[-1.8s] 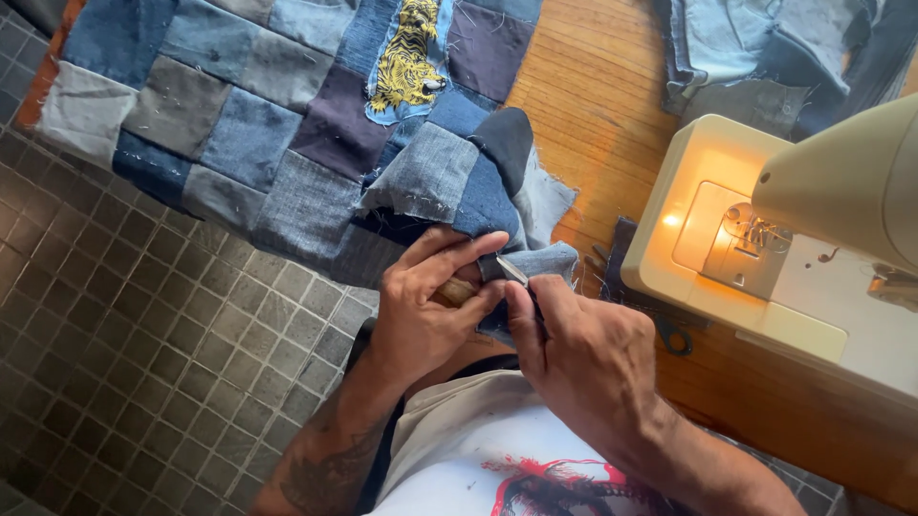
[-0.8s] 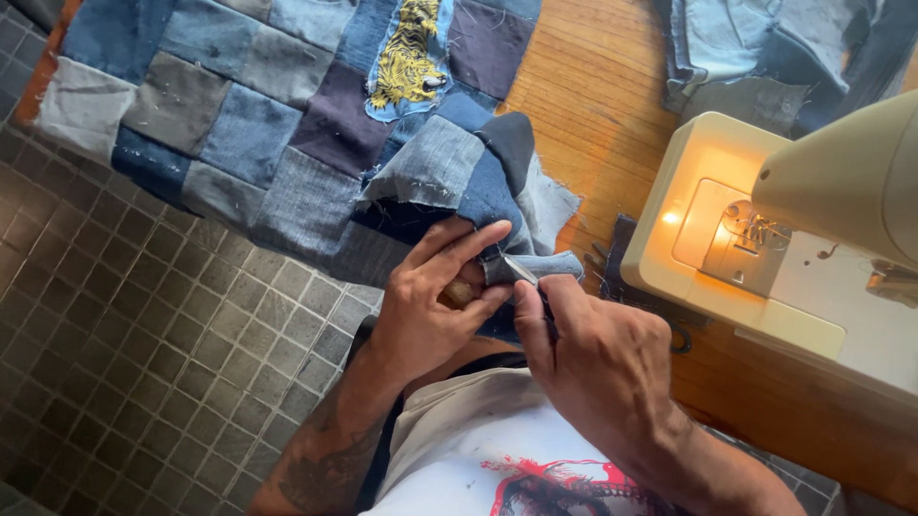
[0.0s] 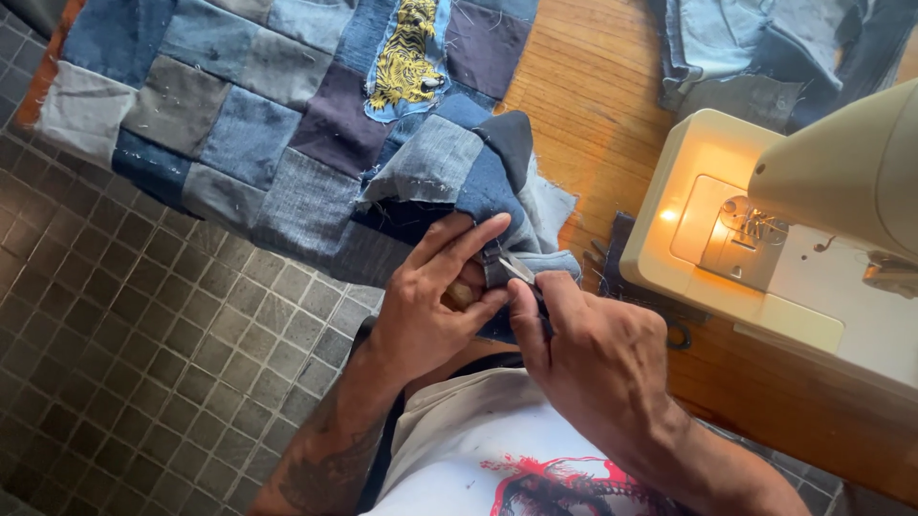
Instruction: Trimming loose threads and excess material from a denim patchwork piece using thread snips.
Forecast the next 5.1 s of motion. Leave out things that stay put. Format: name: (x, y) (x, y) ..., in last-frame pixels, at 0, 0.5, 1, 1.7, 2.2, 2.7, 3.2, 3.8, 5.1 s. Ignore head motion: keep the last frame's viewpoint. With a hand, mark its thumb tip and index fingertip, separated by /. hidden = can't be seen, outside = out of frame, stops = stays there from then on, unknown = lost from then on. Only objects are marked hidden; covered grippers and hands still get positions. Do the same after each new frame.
thread snips: (521, 272) (523, 269) (521, 267) (550, 281) (508, 261) (504, 319) (567, 329) (500, 251) (501, 257)
short denim patchwork strip: (534, 272) (533, 265) (531, 265) (491, 291) (458, 242) (458, 260) (507, 269) (490, 295) (495, 291)
long frayed denim patchwork strip: (466, 172) (463, 167) (464, 165) (427, 143) (396, 106) (389, 104) (393, 118) (413, 151) (435, 163)
left hand: (505, 289)/(500, 222) (504, 288)/(492, 214) (505, 290)/(493, 209) (477, 244)/(399, 145) (405, 160)/(374, 115) (412, 149)/(395, 102) (439, 186)/(419, 154) (481, 244)/(470, 188) (482, 259)/(488, 209)
right hand: (516, 289)/(543, 307) (523, 287)/(549, 314) (518, 282)/(548, 306) (508, 295)/(555, 251) (494, 273)/(516, 225) (538, 323)/(508, 306) (581, 345)/(576, 323) (499, 269)/(519, 260) (498, 272)/(523, 285)

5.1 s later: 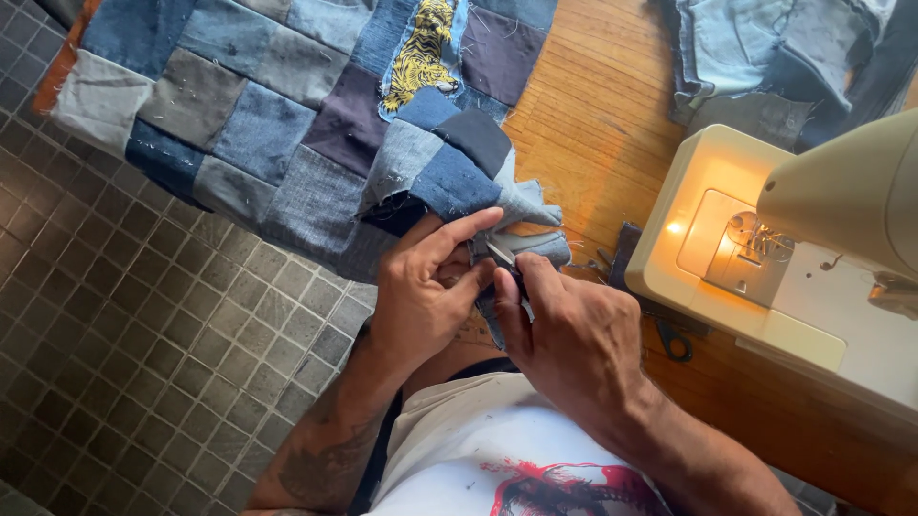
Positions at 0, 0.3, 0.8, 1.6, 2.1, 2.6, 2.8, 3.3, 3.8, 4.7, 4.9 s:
left hand: (487, 262)/(495, 213) (504, 263)/(494, 209) (505, 265)/(494, 203) (503, 262)/(491, 192) (502, 263)/(495, 196) (501, 266)/(497, 198) (507, 266)/(491, 193) (511, 268)/(490, 187) (505, 266)/(486, 184) stops

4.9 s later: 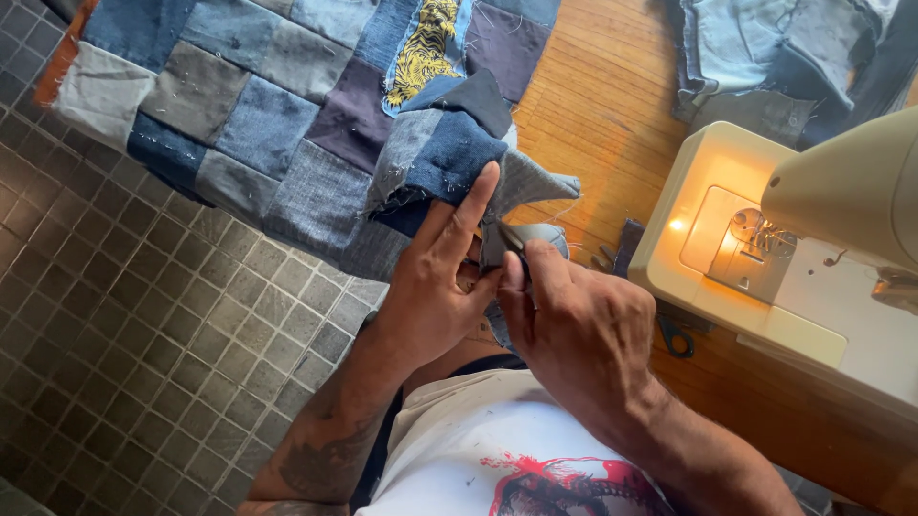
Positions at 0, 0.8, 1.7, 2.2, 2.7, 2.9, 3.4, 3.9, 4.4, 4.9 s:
thread snips: (514, 244) (512, 264) (526, 242) (516, 237) (515, 243) (516, 241) (517, 242) (547, 240) (536, 262) (533, 262)
short denim patchwork strip: (499, 294) (515, 287) (513, 285) (507, 296) (508, 295) (507, 296) (508, 295) (520, 301) (514, 294) (507, 294)
long frayed denim patchwork strip: (448, 151) (421, 138) (429, 149) (434, 164) (438, 164) (439, 165) (441, 161) (430, 163) stops
left hand: (509, 265)/(489, 175) (437, 193)/(408, 161) (500, 226)/(490, 170) (497, 230)/(508, 190) (498, 231)/(513, 193) (500, 235)/(517, 196) (498, 235)/(514, 192) (505, 244)/(475, 181) (495, 239)/(449, 163) (501, 248)/(455, 159)
right hand: (512, 260)/(538, 285) (520, 270)/(524, 257) (520, 263)/(545, 242) (513, 251)/(538, 271) (512, 256)/(540, 274) (514, 254)/(539, 272) (515, 254)/(546, 279) (515, 250)/(549, 202) (537, 273)/(545, 250) (523, 277)/(545, 256)

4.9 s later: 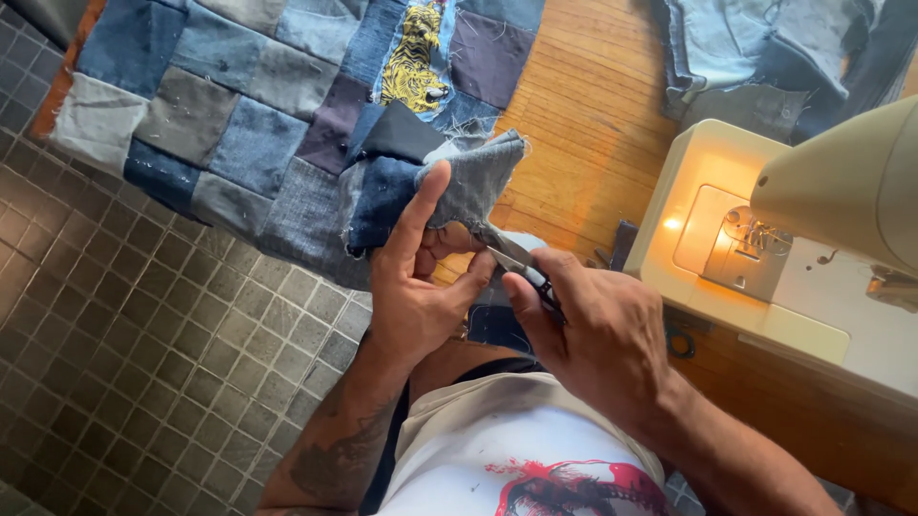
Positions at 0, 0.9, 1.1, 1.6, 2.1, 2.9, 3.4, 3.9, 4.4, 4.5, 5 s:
thread snips: (524, 271) (503, 248) (503, 250) (504, 254) (508, 253) (501, 256) (503, 255) (501, 250) stops
short denim patchwork strip: (499, 304) (489, 316) stops
right hand: (513, 286)/(536, 264) (495, 264)/(530, 290) (497, 268)/(532, 284) (498, 270)/(538, 294) (502, 268)/(542, 295) (496, 273)/(535, 292) (496, 268)/(533, 282) (496, 262)/(537, 294) (498, 265)/(535, 286) stops

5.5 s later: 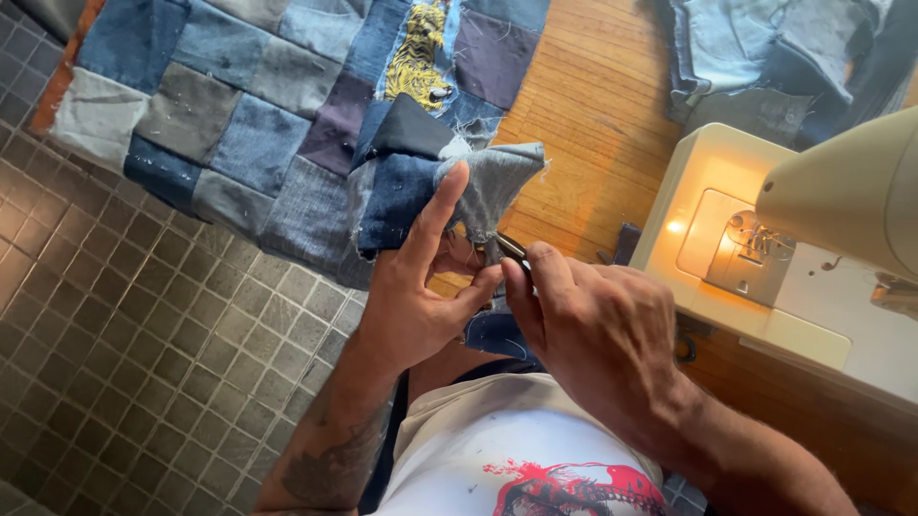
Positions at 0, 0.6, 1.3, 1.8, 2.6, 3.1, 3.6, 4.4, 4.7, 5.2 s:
thread snips: (514, 251) (547, 255) (535, 294) (520, 260) (521, 258) (530, 258) (525, 258) (527, 258) (524, 261) (548, 265)
short denim patchwork strip: (496, 322) (510, 313) (508, 312) (503, 315) (506, 319) (509, 318) (509, 323) (507, 323) (506, 325) (497, 291)
long frayed denim patchwork strip: (420, 172) (418, 173) (419, 167) (422, 164) (425, 166) (428, 163) (436, 163) (430, 152) (435, 147) (417, 99)
left hand: (497, 272)/(455, 172) (496, 272)/(430, 171) (499, 250)/(409, 149) (505, 260)/(445, 166) (510, 264)/(455, 167) (512, 262)/(461, 170) (511, 273)/(469, 173) (518, 276)/(444, 165) (522, 282)/(424, 150) (480, 237)/(351, 82)
right hand: (508, 264)/(544, 285) (506, 275)/(529, 251) (523, 302)/(532, 291) (507, 273)/(537, 264) (515, 273)/(542, 274) (529, 274)/(553, 278) (519, 268)/(552, 288) (520, 272)/(555, 298) (519, 273)/(554, 305) (534, 279)/(537, 288)

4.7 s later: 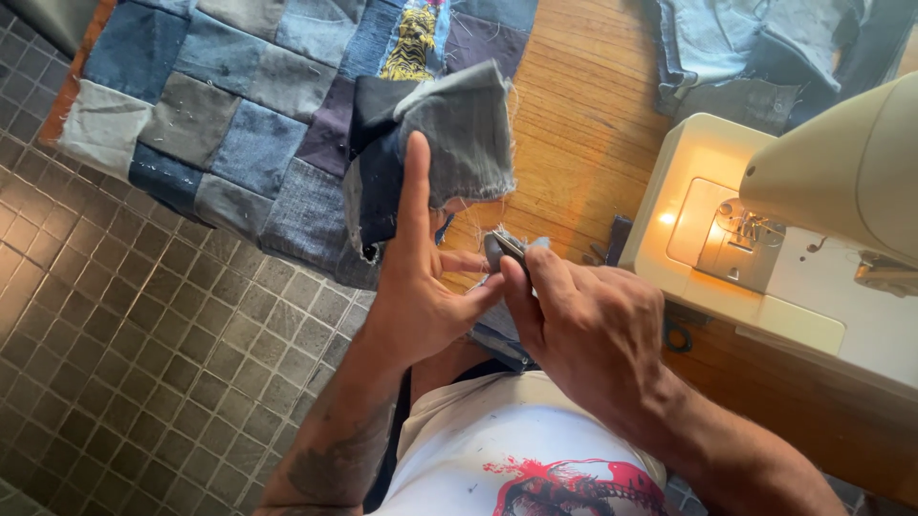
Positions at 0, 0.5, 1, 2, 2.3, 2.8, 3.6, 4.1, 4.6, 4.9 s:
thread snips: (512, 252) (537, 257) (590, 76) (512, 376) stops
short denim patchwork strip: (496, 315) (488, 284) (520, 201) (517, 187) (522, 182) (519, 174) (522, 172) (532, 173) (531, 224) (523, 230)
long frayed denim patchwork strip: (423, 143) (402, 96) (352, 85) (329, 43) stops
left hand: (512, 273)/(412, 146) (469, 230)/(337, 81) outside (562, 79)/(568, 18) (559, 52)/(553, 36) outside/(546, 9) (550, 63)/(558, 15) (583, 29)/outside (498, 217)/(510, 228) (484, 271)/(502, 268)
right hand: (508, 264)/(543, 295) (524, 271)/(527, 280) (565, 84)/(601, 108) (526, 356)/(511, 347) (527, 360)/(515, 351) (525, 358)/(517, 358) (515, 362)/(509, 349) (519, 362)/(514, 356) (533, 348)/(515, 344) (522, 350)/(515, 346)

